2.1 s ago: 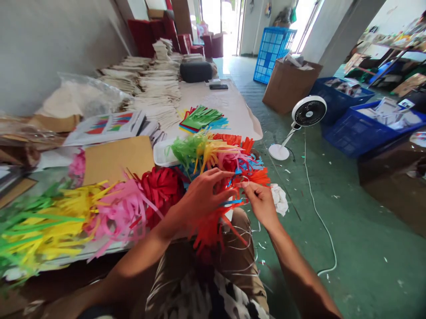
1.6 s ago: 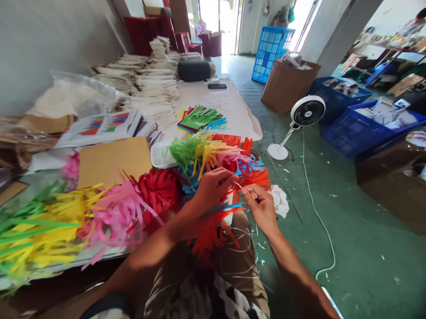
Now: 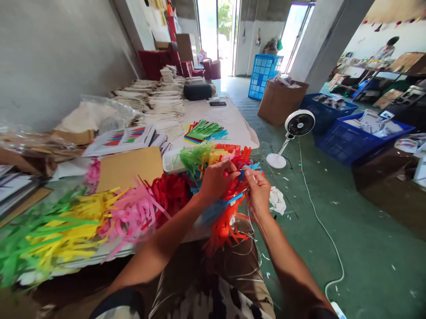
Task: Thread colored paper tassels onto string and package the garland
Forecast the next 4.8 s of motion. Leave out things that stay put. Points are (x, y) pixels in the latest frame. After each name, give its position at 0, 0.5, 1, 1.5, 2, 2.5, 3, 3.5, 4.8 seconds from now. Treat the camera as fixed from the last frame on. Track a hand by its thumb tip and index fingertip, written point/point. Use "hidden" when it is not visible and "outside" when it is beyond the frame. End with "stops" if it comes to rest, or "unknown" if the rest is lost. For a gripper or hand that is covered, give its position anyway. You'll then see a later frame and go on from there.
blue paper tassel: (216, 211) (214, 209) (212, 210) (213, 210) (213, 210) (214, 209) (218, 208) (231, 199) (216, 211)
red paper tassel: (232, 181) (229, 188) (226, 189) (229, 187) (229, 186) (228, 186) (228, 190) (228, 193) (218, 186)
pink paper tassel: hidden hidden hidden hidden hidden (224, 161) (224, 161) (224, 161) (218, 151)
left hand: (238, 172)/(236, 174) (239, 179)/(236, 178) (237, 181)/(234, 180) (231, 176)/(232, 173) (231, 173)/(232, 169) (229, 172)/(229, 167) (233, 178)/(234, 174) (232, 187)/(237, 182) (211, 138)/(213, 139)
right hand: (247, 171)/(244, 169) (240, 174)/(239, 177) (237, 175)/(236, 179) (237, 176)/(237, 179) (241, 178)/(237, 185) (238, 179)/(235, 188) (237, 180)/(239, 188) (239, 180)/(239, 183) (247, 175)/(245, 181)

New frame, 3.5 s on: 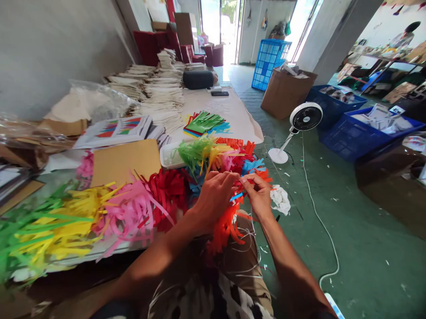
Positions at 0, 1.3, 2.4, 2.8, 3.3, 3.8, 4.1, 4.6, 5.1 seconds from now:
blue paper tassel: (233, 198) (217, 211) hidden hidden hidden hidden hidden hidden hidden
red paper tassel: (230, 193) (219, 186) hidden hidden hidden hidden hidden hidden hidden
pink paper tassel: (226, 159) (220, 147) (231, 176) (229, 177) (227, 179) (224, 180) (223, 181) (224, 181) (221, 185)
left hand: (235, 186)/(240, 181) (213, 131)/(215, 132) (236, 163)/(233, 161) (236, 167)/(231, 165) (228, 166)/(229, 166) (226, 163)/(227, 164) (228, 164)/(227, 166) (227, 164)/(227, 167) (235, 171)/(230, 172)
right hand: (242, 178)/(241, 182) (250, 173)/(248, 179) (240, 160)/(238, 163) (235, 163)/(233, 164) (233, 164)/(229, 166) (230, 171)/(227, 177) (231, 173)/(227, 180) (236, 168)/(229, 175) (232, 170)/(229, 171)

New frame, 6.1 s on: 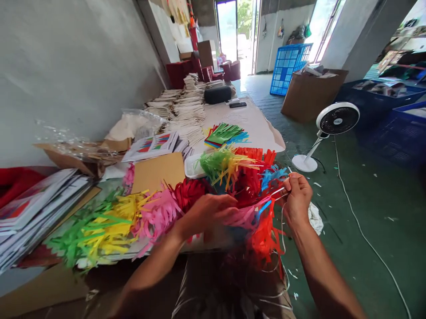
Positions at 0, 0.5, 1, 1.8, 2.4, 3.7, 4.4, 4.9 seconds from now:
white string with paper tassels: (265, 222) (262, 222) (261, 226) (259, 227) (259, 226) (259, 229) stops
pink paper tassel: (241, 217) (236, 215) (231, 217) (232, 218) stops
yellow paper tassel: (233, 165) (235, 162) (242, 180) (246, 189) stops
left hand: (237, 208)/(241, 205) (233, 179)/(237, 177) (256, 166)/(251, 166) (259, 178)/(254, 176) (257, 175)/(249, 176) (256, 181)/(248, 176) (255, 183)/(250, 180) (258, 187)/(257, 186)
right hand: (290, 172)/(290, 180) (278, 174)/(279, 179) (270, 173)/(268, 176) (261, 174)/(261, 174) (266, 178)/(264, 172) (258, 185)/(258, 170) (259, 183)/(258, 169) (262, 182)/(260, 179)

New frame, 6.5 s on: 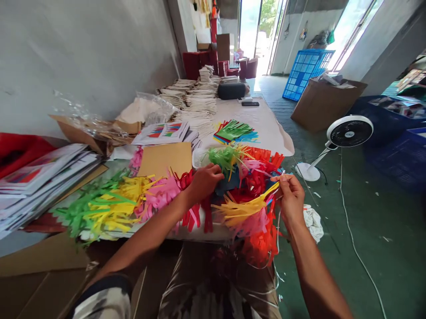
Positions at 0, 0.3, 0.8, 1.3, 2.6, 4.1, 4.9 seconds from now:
white string with paper tassels: (262, 222) (262, 223) (261, 226) (263, 231) (260, 232) (261, 234) (265, 229)
pink paper tassel: (253, 223) (258, 228) (254, 240) (256, 246) (255, 241) (255, 246) (245, 230)
yellow paper tassel: (243, 210) (249, 214) (248, 223) (248, 228) (247, 225) (246, 232) (231, 221)
green paper tassel: (218, 159) (219, 158) (241, 176) (245, 189) (241, 191) (248, 199) (255, 205)
left hand: (219, 179)/(223, 181) (218, 169)/(221, 169) (260, 177)/(257, 171) (264, 183)/(261, 182) (257, 170)/(250, 175) (263, 193)/(256, 187) (265, 213)/(258, 212)
right hand: (283, 176)/(277, 180) (282, 175)/(280, 178) (273, 174)/(269, 178) (268, 178)/(264, 182) (266, 182)/(265, 182) (270, 179)/(267, 183) (294, 199)/(291, 208)

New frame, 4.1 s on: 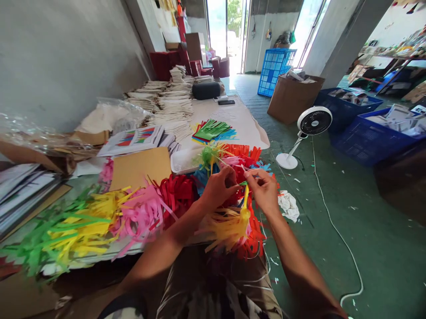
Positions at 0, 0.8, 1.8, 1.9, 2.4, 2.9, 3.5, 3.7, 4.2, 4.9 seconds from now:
blue paper tassel: hidden (246, 207) (249, 211) (248, 211) (242, 213) (239, 214) stops
pink paper tassel: (238, 238) (229, 226) (229, 231) (228, 231) (228, 233) (226, 234) (227, 232) (227, 231) stops
yellow paper tassel: (230, 227) (214, 220) (219, 218) (218, 219) (215, 223) (213, 225) (211, 224) stops
green paper tassel: (226, 195) (230, 201) (226, 200) (224, 204) (232, 202) (239, 199) (227, 203) stops
orange paper tassel: (270, 184) (270, 184) (258, 174) (254, 176) (240, 187) (237, 189) (232, 188) (231, 188) (229, 189) (228, 193)
left hand: (242, 187)/(234, 183) (246, 206)/(240, 206) (254, 159)/(249, 166) (251, 168)/(245, 175) (254, 174)/(254, 172) (255, 175)/(247, 173) (241, 172)/(238, 172) (240, 173)/(239, 173) (240, 175)/(239, 171) (241, 181)/(239, 176)
right hand: (246, 173)/(245, 177) (268, 188)/(268, 197) (265, 193)/(261, 192) (265, 185)/(263, 180) (251, 181)/(247, 177) (252, 179)/(248, 176) (248, 180)/(243, 187) (244, 182)/(242, 190) (244, 183)/(245, 194) (243, 183)/(245, 189)

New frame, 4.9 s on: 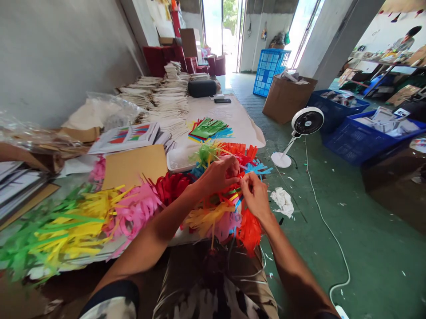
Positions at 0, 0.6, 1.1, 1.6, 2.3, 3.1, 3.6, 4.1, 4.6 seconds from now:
blue paper tassel: (235, 209) (237, 206) (249, 210) (248, 208) (247, 208) (240, 210) stops
yellow paper tassel: (208, 218) (211, 218) (214, 217) (215, 216) (215, 219) (209, 228) stops
green paper tassel: (222, 199) (235, 193) (238, 195) (241, 197) (231, 199) hidden hidden hidden hidden
orange paper tassel: (226, 190) (226, 195) (230, 197) (232, 197) (224, 200) hidden hidden hidden hidden
blue paper tassel: (257, 169) (257, 169) (257, 169) (260, 168) (236, 180) (235, 186) (234, 187) (229, 189) (231, 189)
left hand: (238, 179)/(237, 173) (242, 184)/(236, 178) (239, 198)/(231, 200) (253, 181)/(250, 183) (243, 164)/(245, 165) (243, 176)/(243, 181) (241, 176)/(242, 182) (239, 169)/(235, 172) (242, 168)/(237, 170)
right hand: (241, 180)/(242, 186) (247, 178)/(246, 181) (272, 179)/(270, 184) (268, 185)/(264, 191) (270, 178)/(268, 182) (250, 175)/(248, 181) (246, 177)/(247, 185) (252, 176)/(247, 182) (247, 178)/(242, 185)

